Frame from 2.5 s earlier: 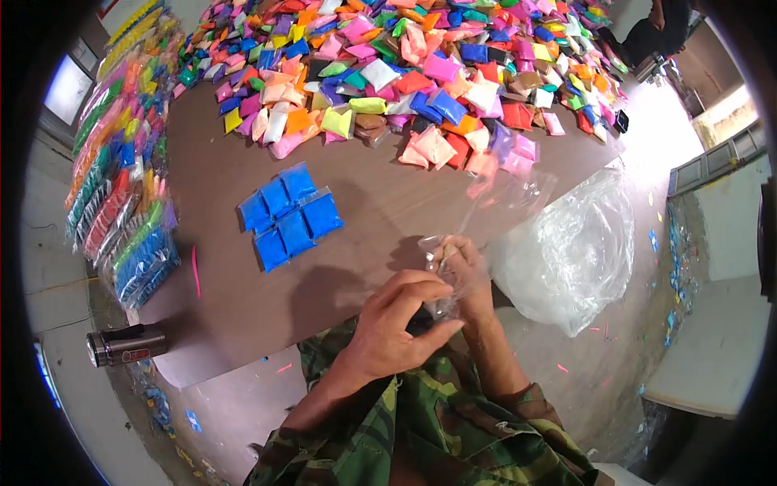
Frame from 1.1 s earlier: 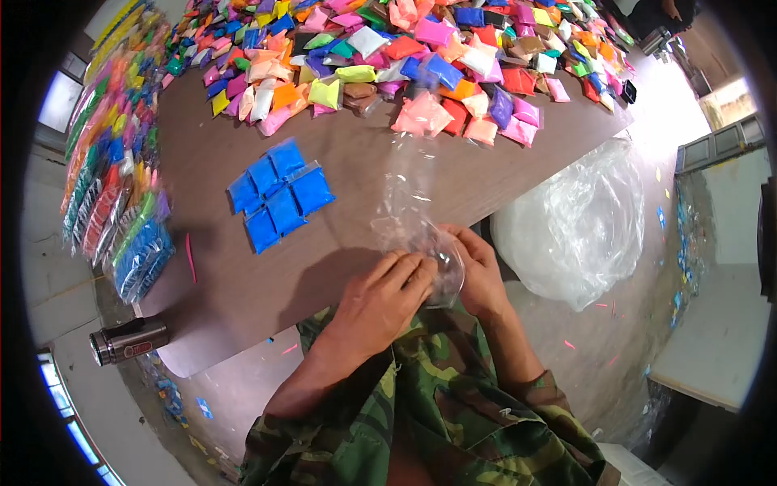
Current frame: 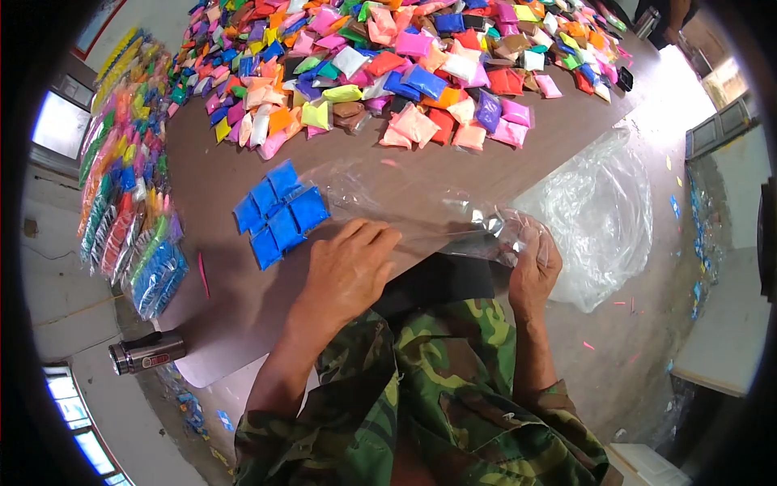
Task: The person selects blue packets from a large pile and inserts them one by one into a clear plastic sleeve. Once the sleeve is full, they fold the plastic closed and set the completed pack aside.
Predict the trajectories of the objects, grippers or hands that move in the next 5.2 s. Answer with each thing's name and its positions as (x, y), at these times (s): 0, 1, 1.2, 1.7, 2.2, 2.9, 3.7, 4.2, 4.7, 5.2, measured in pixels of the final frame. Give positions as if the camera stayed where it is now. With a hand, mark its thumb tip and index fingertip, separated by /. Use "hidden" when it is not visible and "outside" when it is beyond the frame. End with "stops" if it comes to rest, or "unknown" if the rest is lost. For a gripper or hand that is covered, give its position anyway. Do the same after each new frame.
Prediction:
clear plastic sleeve: (419, 221) (427, 226) (423, 222) (416, 241) (396, 250) (397, 251) (401, 234) (403, 229) (401, 223) (395, 209)
left hand: (390, 268)/(394, 240) (373, 262)/(378, 226) (376, 266)/(373, 244) (420, 294)/(409, 248) (438, 259)/(434, 246) (446, 243)/(435, 195) (372, 198)/(381, 186) (398, 255)/(398, 222) (379, 274)/(379, 247) (372, 272)/(373, 249)
right hand: (529, 226)/(513, 218) (526, 220)/(515, 209) (512, 225)/(513, 199) (487, 200)/(479, 192) (460, 190)/(451, 196) (461, 189)/(453, 192) (462, 170)/(458, 173) (457, 159)/(453, 163) (454, 150)/(448, 154) (450, 135)/(447, 137)

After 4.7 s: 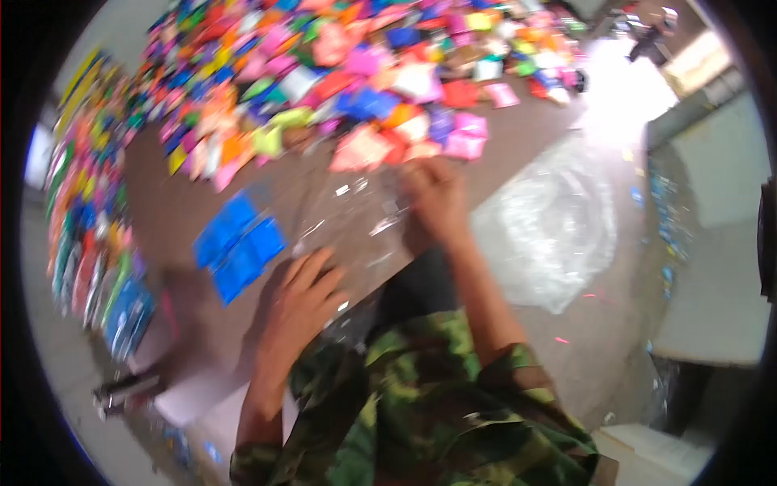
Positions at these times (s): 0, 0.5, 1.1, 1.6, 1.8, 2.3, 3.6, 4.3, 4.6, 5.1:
clear plastic sleeve: (358, 249) (350, 236) (355, 246) (355, 250) (351, 253) (358, 255) (338, 216) (321, 223) (323, 217) (326, 217)
blue packet: (244, 264) (244, 264) (244, 264) (244, 264) (244, 264) (243, 259) (352, 277) (367, 273) (376, 266) (382, 271)
left hand: (341, 301)/(338, 275) (333, 301)/(332, 278) (327, 305)/(320, 280) (298, 294)/(287, 273) (226, 280)/(214, 269) (242, 263)/(233, 245) (340, 290)/(337, 270) (360, 283)/(352, 268) (362, 280)/(356, 265) (367, 291)/(366, 271)
right hand: (407, 170)/(401, 174) (402, 155)/(399, 156) (407, 153)/(403, 152) (410, 160)/(402, 165) (410, 161)/(408, 161) (408, 155)/(406, 159) (357, 110)/(357, 106) (391, 271)/(392, 253) (391, 270)/(392, 256) (400, 264)/(404, 247)

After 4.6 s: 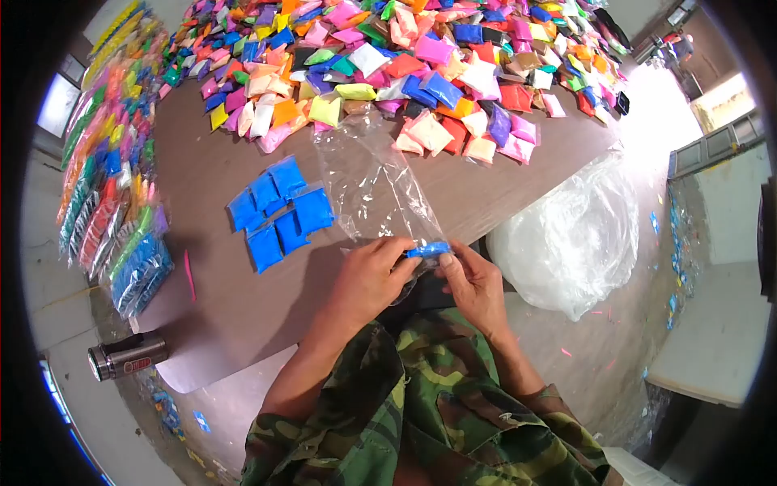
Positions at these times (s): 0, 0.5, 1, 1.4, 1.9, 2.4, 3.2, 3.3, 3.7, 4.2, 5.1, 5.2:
blue packet: (313, 210) (313, 210) (313, 210) (316, 208) (375, 231) (412, 239) (434, 246) (427, 242) stops
blue packet: hidden hidden hidden hidden (319, 206) (319, 206) (319, 206) (319, 206) (320, 207) (365, 221) (427, 232) (426, 230)
left hand: (415, 262)/(411, 246) (420, 274)/(422, 253) (423, 279)/(421, 259) (310, 218)/(310, 194) (361, 239)/(362, 222) (397, 248)/(398, 233) (413, 266)/(420, 250) (397, 264)/(402, 245) (317, 211)/(315, 191) (359, 236)/(352, 215) (414, 261)/(411, 223) (418, 257)/(416, 220)
right hand: (445, 255)/(443, 243) (456, 251)/(459, 235) (448, 250)/(448, 237) (446, 251)/(449, 237) (446, 252)/(449, 237) (446, 254)/(448, 237) (444, 254)/(447, 237) (445, 253)/(447, 237) (445, 254)/(447, 237) (443, 255)/(447, 235) (446, 248)/(452, 227) (447, 237)/(450, 218)

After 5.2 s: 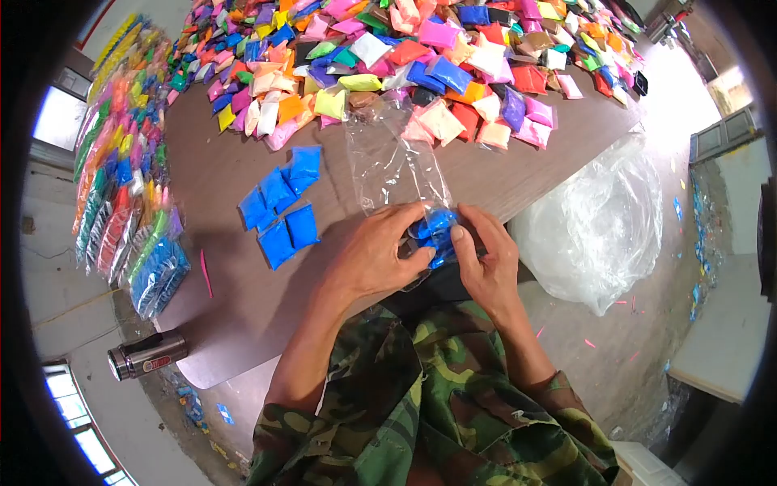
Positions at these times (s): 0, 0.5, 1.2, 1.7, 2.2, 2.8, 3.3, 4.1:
blue packet: (436, 224) (421, 226) (421, 226) (421, 226) (424, 224) (424, 224) (420, 229) (418, 230)
blue packet: (277, 244) (277, 244) (277, 245) (279, 262) (418, 209) (428, 208) (419, 211) (418, 214)
blue packet: hidden hidden hidden (283, 242) (283, 242) (283, 242) (283, 242) (342, 201)
left hand: (429, 252)/(427, 212) (422, 245)/(421, 215) (265, 244)/(254, 238) (273, 271)/(266, 258) (401, 216)/(396, 203) (404, 223)/(412, 204) (350, 234)/(349, 215) (332, 224)/(320, 213)
right hand: (460, 230)/(463, 209) (446, 214)/(446, 200) (449, 218)/(448, 205) (450, 216)/(450, 204) (451, 212)/(451, 197) (450, 214)/(451, 193) (443, 220)/(443, 200) (444, 218)/(444, 199)

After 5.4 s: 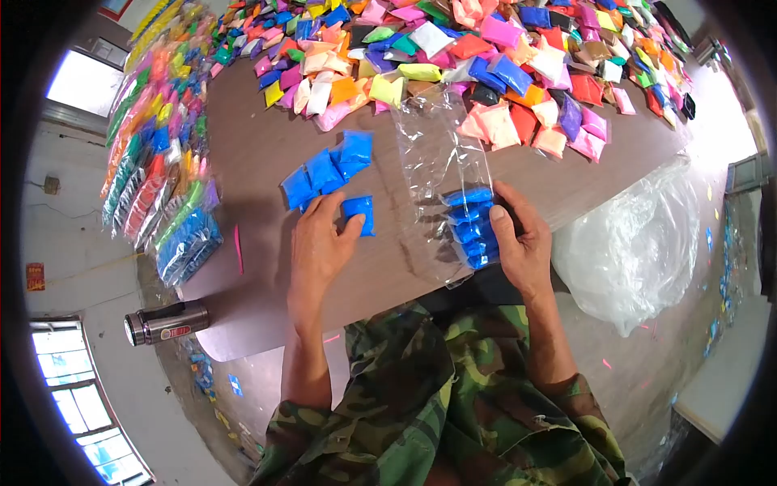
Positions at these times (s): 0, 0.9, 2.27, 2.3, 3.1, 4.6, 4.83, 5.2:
clear plastic sleeve: (447, 185) (450, 182) (428, 191) (430, 190) (430, 190) (441, 191) stops
blue packet: (475, 231) (475, 230) (462, 242) (462, 242) (465, 242) stops
blue packet: (470, 215) (471, 215) (456, 229) (456, 229) (458, 228) (464, 228) stops
blue packet: (467, 198) (468, 200) (453, 215) (454, 215) (453, 215) (459, 214) stops
blue packet: (357, 215) (456, 179) (457, 195) stops
blue packet: (356, 149) (356, 149) (356, 149) (356, 149) (353, 141) (459, 184) stops
left hand: (357, 220)/(341, 197) (452, 189)/(443, 167) (441, 212)/(444, 191) (441, 211)/(443, 190) (350, 139)/(340, 118) (436, 188)/(449, 168) (440, 189)/(455, 166) (372, 167)/(375, 146)
right hand: (493, 211)/(497, 188) (496, 212)/(501, 185) (470, 209)/(472, 185) (470, 208)/(472, 185) (475, 207)/(477, 185) (478, 196)/(479, 175) stops

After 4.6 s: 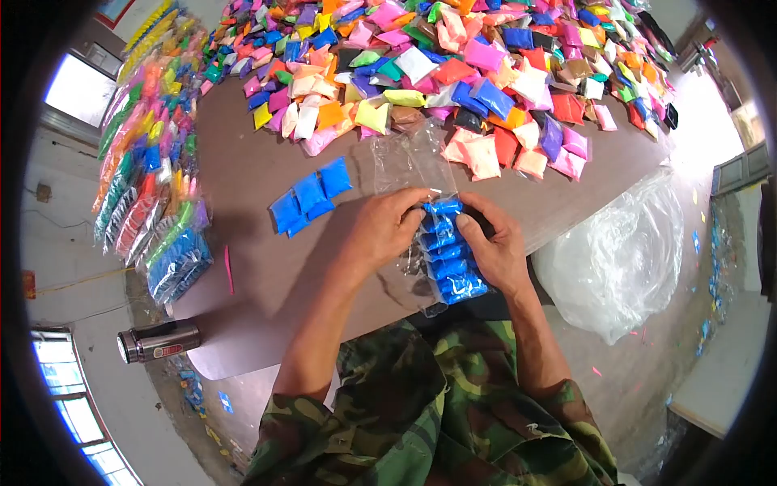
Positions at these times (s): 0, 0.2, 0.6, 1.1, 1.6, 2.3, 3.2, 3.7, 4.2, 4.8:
blue packet: (311, 194) (311, 194) (312, 193) (313, 191) (429, 192) (440, 193) stops
blue packet: (335, 177) (335, 177) (335, 177) (335, 177) (335, 177) (335, 177) (350, 186) (354, 191) (405, 182) (435, 175)
left hand: (420, 213)/(433, 193) (423, 214)/(438, 191) (358, 194)/(361, 173) (307, 195)/(307, 173) (411, 199)/(408, 184) (414, 200)/(422, 186) (345, 181)/(349, 166) (361, 212)/(349, 183) (389, 193)/(396, 173) (415, 187)/(425, 170)
right hand: (460, 220)/(461, 199) (461, 219)/(461, 199) (460, 220)/(462, 199) (461, 220)/(464, 200) (461, 216)/(465, 191) (458, 203)/(460, 177) (460, 199)/(461, 178) (461, 200)/(462, 177) (460, 199)/(462, 178) (449, 209)/(457, 166)

